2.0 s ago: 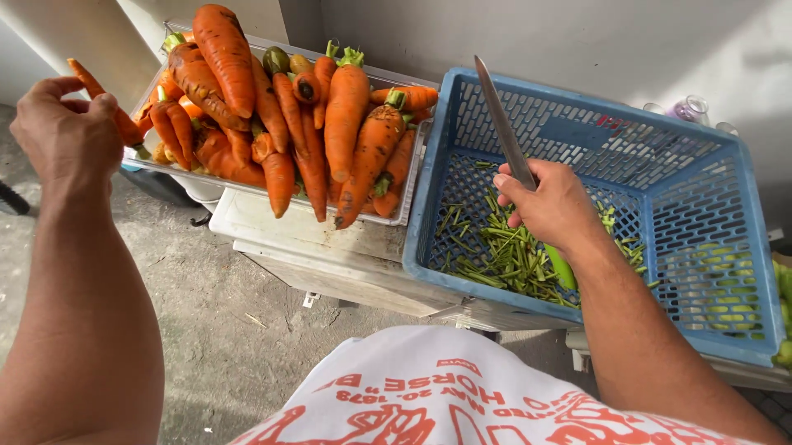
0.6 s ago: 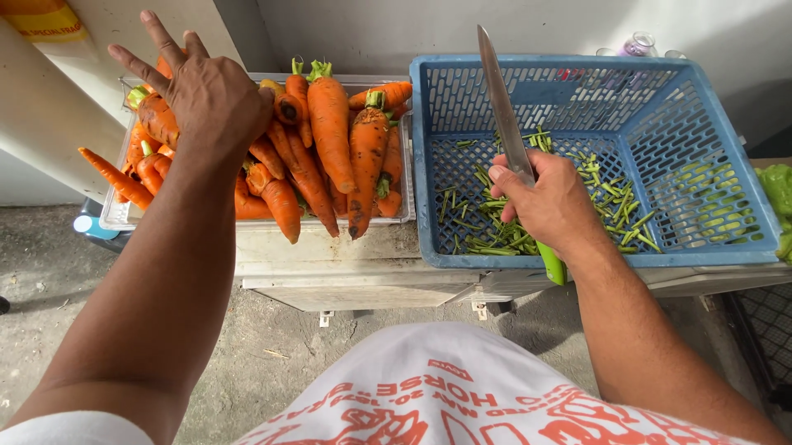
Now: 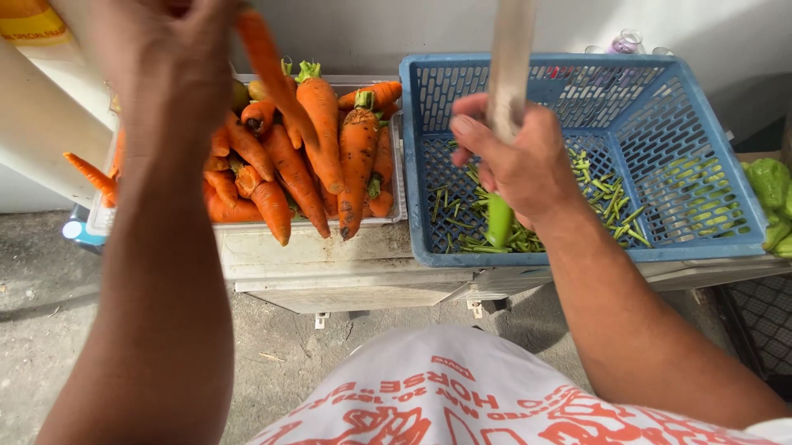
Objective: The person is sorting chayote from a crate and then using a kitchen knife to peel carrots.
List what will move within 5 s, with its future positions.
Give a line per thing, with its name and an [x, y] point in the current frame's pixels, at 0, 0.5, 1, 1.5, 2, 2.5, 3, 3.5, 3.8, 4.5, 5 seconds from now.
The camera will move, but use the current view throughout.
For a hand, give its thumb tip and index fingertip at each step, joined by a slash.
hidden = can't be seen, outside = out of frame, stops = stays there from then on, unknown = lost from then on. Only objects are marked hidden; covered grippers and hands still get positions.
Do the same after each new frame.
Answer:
green-handled kitchen knife: [506, 111] [575, 96] [658, 100] [673, 90] [662, 84] [601, 92] [495, 143] [529, 184] [578, 199] [567, 192] [567, 192]
small carrot with pale green stem: [272, 72] [525, 130] [606, 120] [598, 119] [588, 111] [554, 128] [390, 171] [386, 191] [435, 192] [465, 193] [490, 215]
left hand: outside/[235, 12] [524, 60]/[515, 69] [608, 96]/[593, 105] [622, 69]/[611, 80] [622, 62]/[613, 77] [569, 84]/[575, 84] [391, 112]/[400, 122] [381, 133]/[410, 140] [439, 145]/[463, 137] [435, 149]/[417, 139] [320, 150]/[282, 131]
right hand: [456, 128]/[456, 116] [544, 102]/[537, 97] [663, 76]/[627, 92] [652, 97]/[639, 97] [643, 96]/[626, 103] [608, 88]/[572, 113] [486, 135]/[478, 147] [527, 174]/[524, 176] [578, 192]/[581, 190] [467, 192]/[474, 196] [456, 189]/[479, 184]

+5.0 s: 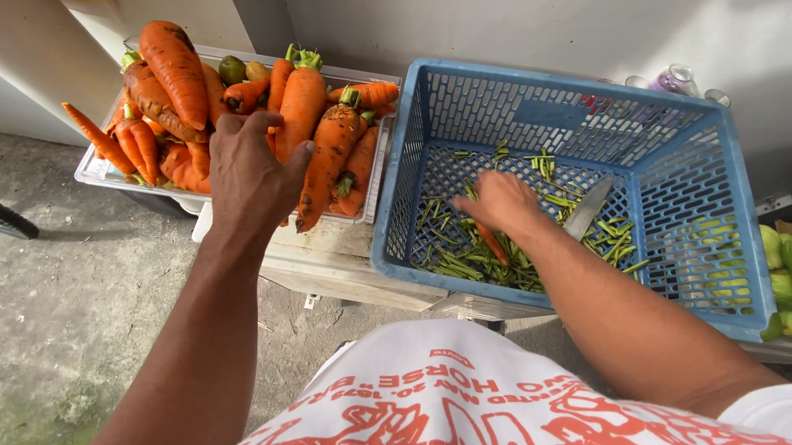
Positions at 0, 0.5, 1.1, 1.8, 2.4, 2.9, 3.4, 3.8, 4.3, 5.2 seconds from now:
small carrot with pale green stem: [490, 240] [477, 242] [463, 245] stops
medium carrot with dark blotches: [327, 164] [327, 173] [397, 160] [577, 178] [631, 177] [640, 187] [636, 179] [635, 186] [631, 194] [660, 190]
large carrot with thick green top: [298, 115] [300, 124] [310, 128] [307, 117] stops
left hand: [309, 147]/[275, 121] [304, 150]/[277, 128] [288, 111]/[290, 110] [592, 99]/[572, 107] [595, 105]/[597, 92] [676, 103]/[647, 107] [631, 100]/[628, 105] [658, 100]/[648, 105] [645, 112]/[621, 124] [626, 140]/[587, 143]
right hand: [454, 208]/[481, 208] [317, 143]/[357, 130] [383, 127]/[413, 99] [541, 152]/[608, 108] [650, 139]/[637, 103] [664, 143]/[649, 119] [677, 143]/[666, 113] [652, 144]/[641, 125] [623, 150]/[635, 139] [716, 135]/[671, 120]

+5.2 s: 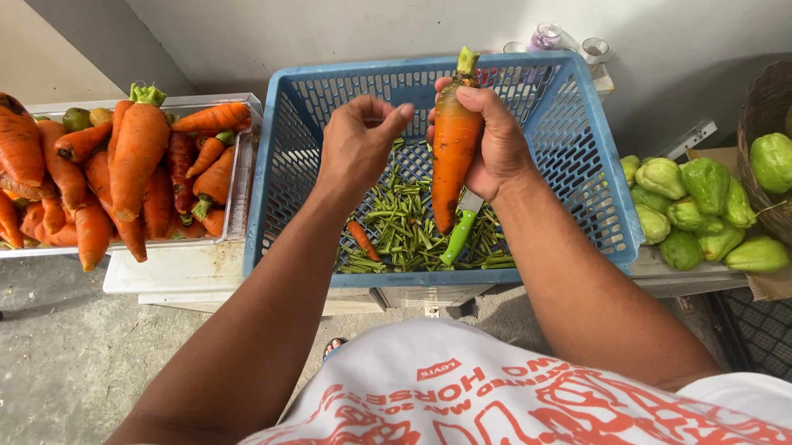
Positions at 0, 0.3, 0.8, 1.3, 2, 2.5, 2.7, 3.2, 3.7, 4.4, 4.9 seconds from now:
medium carrot with dark blotches: [453, 155] [439, 142] [400, 179] [383, 213] [384, 200] stops
large carrot with thick green top: [137, 158] [137, 158] [137, 158] [137, 158] [136, 162] [130, 126] [242, 119] [371, 125] [401, 128] [386, 125] [386, 128]
left hand: [413, 112]/[397, 121] [432, 128]/[425, 126] [369, 174]/[371, 178] [136, 153]/[133, 167] [145, 182]/[91, 146] [134, 160]/[98, 125] [213, 151]/[203, 124] [324, 9]/[330, 19] [368, 35]/[360, 52] [346, 16]/[361, 35] [342, 32]/[356, 42]
right hand: [463, 90]/[440, 83] [448, 76]/[435, 72] [380, 156]/[390, 152] [353, 206]/[387, 193] [374, 186]/[388, 181] [202, 128]/[227, 120] [179, 93]/[212, 83] [316, 99]/[353, 70] [354, 96]/[391, 74] [379, 71]/[367, 71] [350, 113]/[386, 64]

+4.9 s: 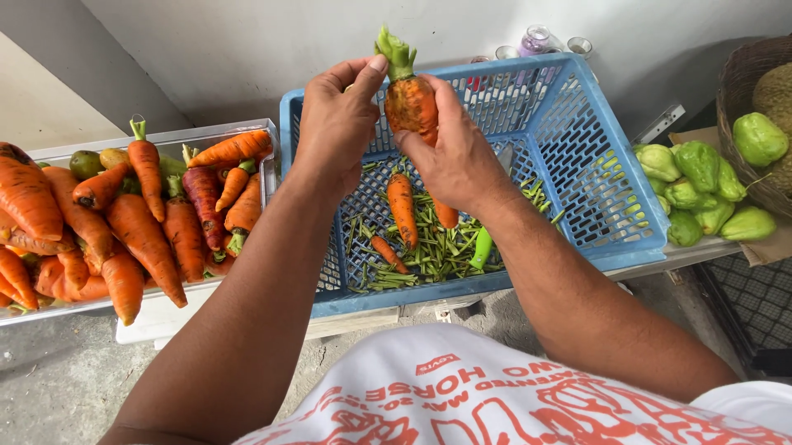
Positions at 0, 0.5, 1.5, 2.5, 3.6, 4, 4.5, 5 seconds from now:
large carrot with thick green top: [426, 146] [419, 160] [429, 161] [451, 145] [428, 199] [419, 205] stops
thick carrot with rotten crown: [25, 195] [25, 195] [25, 195] [25, 195] [25, 195] [25, 195] [21, 185] [36, 172]
left hand: [384, 59]/[390, 65] [384, 60]/[389, 72] [384, 94]/[405, 100] [425, 114]/[432, 112] [370, 211]/[366, 191] [264, 245]/[285, 237] [31, 198]/outside outside
right hand: [395, 135]/[421, 84] [385, 139]/[388, 116] [399, 157]/[428, 102] [419, 162]/[457, 106] [417, 186]/[430, 178] [394, 171]/[394, 171] [252, 188]/[254, 172] [106, 190]/[128, 166]

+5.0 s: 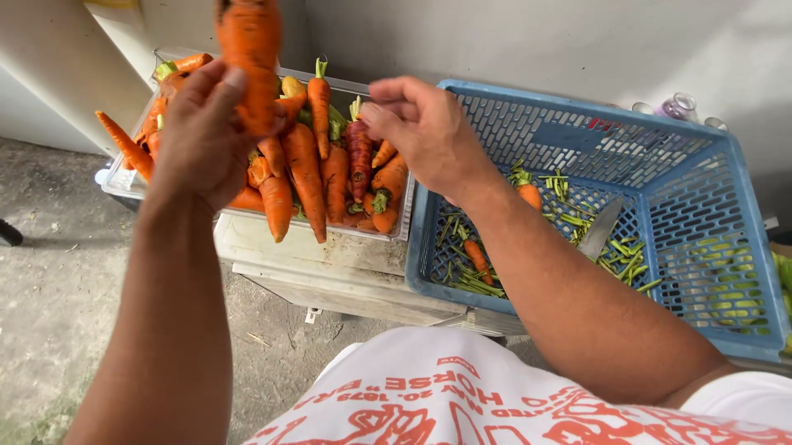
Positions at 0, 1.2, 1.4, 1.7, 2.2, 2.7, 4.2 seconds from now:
green-handled kitchen knife: [593, 245] [593, 245] [593, 245] [593, 245] [620, 252] [693, 213] [634, 226]
thick carrot with rotten crown: [250, 62] [505, 146] [530, 145] [544, 166] [654, 179] [639, 221] [617, 240]
left hand: [238, 73]/[245, 63] [503, 162]/[502, 106] [542, 165]/[532, 101] [570, 144]/[548, 110] [663, 155]/[644, 117] [662, 218]/[629, 194] [626, 256]/[609, 239]
right hand: [369, 111]/[373, 94] [466, 169]/[503, 131] [489, 174]/[526, 134] [585, 213]/[590, 221] [602, 255]/[607, 253] [680, 226]/[677, 213] [634, 243]/[628, 245]

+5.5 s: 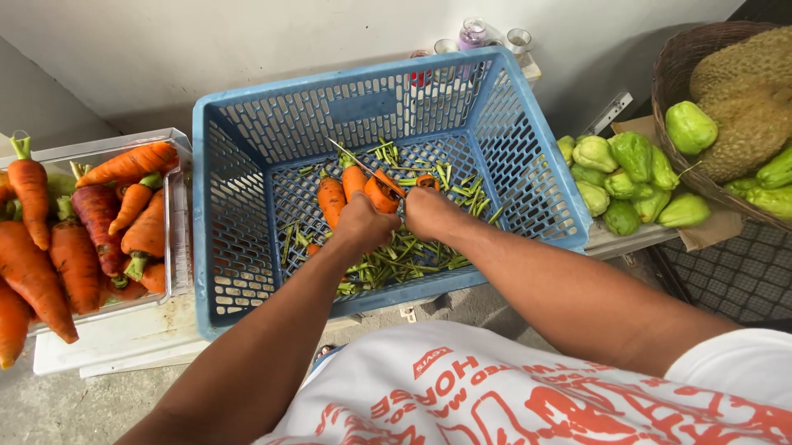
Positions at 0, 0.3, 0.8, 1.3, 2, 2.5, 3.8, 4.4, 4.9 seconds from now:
green-handled kitchen knife: [398, 192] [398, 192] [417, 192] [423, 187] [396, 189] [420, 195] [452, 179] [421, 167] [427, 188]
thick carrot with rotten crown: [380, 201] [373, 207] [374, 211] [378, 205] [373, 195] [379, 205] [373, 175] [393, 173] [387, 166]
left hand: [397, 221]/[383, 221] [394, 221]/[386, 221] [396, 227]/[388, 209] [400, 219]/[393, 207] [401, 200]/[397, 203] [396, 215]/[395, 217] [388, 190]/[384, 185] [404, 196]/[388, 192] [394, 196]/[371, 191]
right hand: [418, 219]/[419, 216] [415, 216]/[417, 216] [409, 216]/[409, 227] [417, 205]/[425, 214] [415, 210]/[416, 209] [411, 215]/[411, 232] [457, 191]/[463, 189] [421, 180]/[434, 177] [430, 204]/[440, 203]

